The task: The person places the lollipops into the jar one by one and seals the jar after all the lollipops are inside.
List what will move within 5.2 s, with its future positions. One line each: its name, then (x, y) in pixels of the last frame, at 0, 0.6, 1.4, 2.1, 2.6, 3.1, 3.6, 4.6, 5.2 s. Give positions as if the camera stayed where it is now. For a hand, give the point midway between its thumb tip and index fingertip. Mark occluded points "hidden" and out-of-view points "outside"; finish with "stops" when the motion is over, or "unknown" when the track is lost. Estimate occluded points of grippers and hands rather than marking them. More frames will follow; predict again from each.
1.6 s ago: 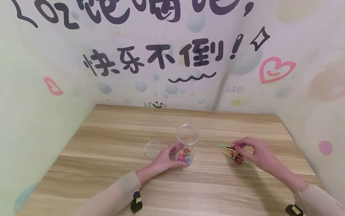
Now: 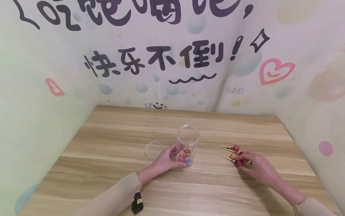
dark red lollipop with yellow stick: (237, 162) (234, 156) (223, 128) (200, 120) (188, 128) (183, 132) (183, 135) hidden hidden
right hand: (237, 164) (235, 158) (224, 131) (202, 122) (189, 130) (184, 134) (183, 138) (184, 134) (194, 128)

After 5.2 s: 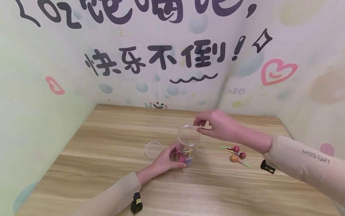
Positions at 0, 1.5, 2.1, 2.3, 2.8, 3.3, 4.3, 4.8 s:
orange lollipop with green stick: (236, 159) (236, 159) (234, 158) (234, 158) (235, 160) (234, 160) (229, 130) (220, 119)
right hand: (195, 129) (231, 151) (233, 159) (234, 160) (233, 161) (232, 162) (227, 132) (218, 121)

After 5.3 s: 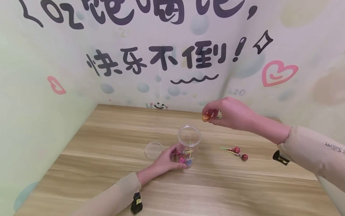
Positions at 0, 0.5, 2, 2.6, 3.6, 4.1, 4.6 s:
orange lollipop with green stick: (207, 118) (196, 120) (185, 138) (182, 160) stops
right hand: (206, 120) (196, 122) (185, 139) (185, 139) (191, 129) (209, 123) (227, 128)

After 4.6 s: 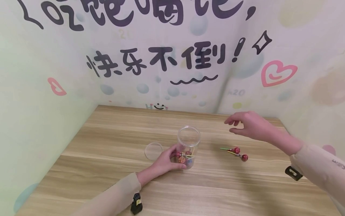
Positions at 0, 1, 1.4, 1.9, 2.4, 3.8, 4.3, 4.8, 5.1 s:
red lollipop with yellow stick: (242, 157) (242, 157) (243, 157) (243, 157) (244, 149) (224, 116) (210, 117) (195, 123) (190, 128)
right hand: (227, 129) (241, 157) (242, 159) (242, 159) (243, 151) (223, 118) (208, 120) (195, 126) (190, 131)

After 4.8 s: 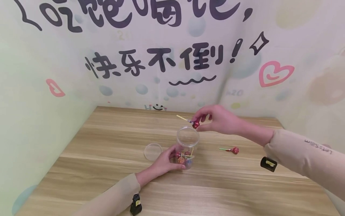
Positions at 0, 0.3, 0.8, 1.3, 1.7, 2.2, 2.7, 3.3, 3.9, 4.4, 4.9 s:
red lollipop with yellow stick: (194, 124) (188, 129) (185, 136) (183, 138) hidden hidden hidden hidden hidden hidden hidden
right hand: (194, 126) (188, 132) (185, 138) (184, 140) (183, 139) (184, 136) (192, 124) (214, 123) (231, 127) (233, 139) (233, 148)

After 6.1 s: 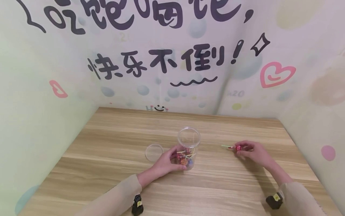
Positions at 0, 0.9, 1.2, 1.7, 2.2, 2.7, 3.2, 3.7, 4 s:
pink-red lollipop with green stick: (236, 148) (231, 121) (226, 116) (214, 116) (201, 125) (195, 130) (196, 128) (189, 131) (187, 134)
right hand: (234, 149) (230, 124) (225, 117) (213, 118) (201, 127) (195, 131) (195, 129) (189, 133) (187, 136)

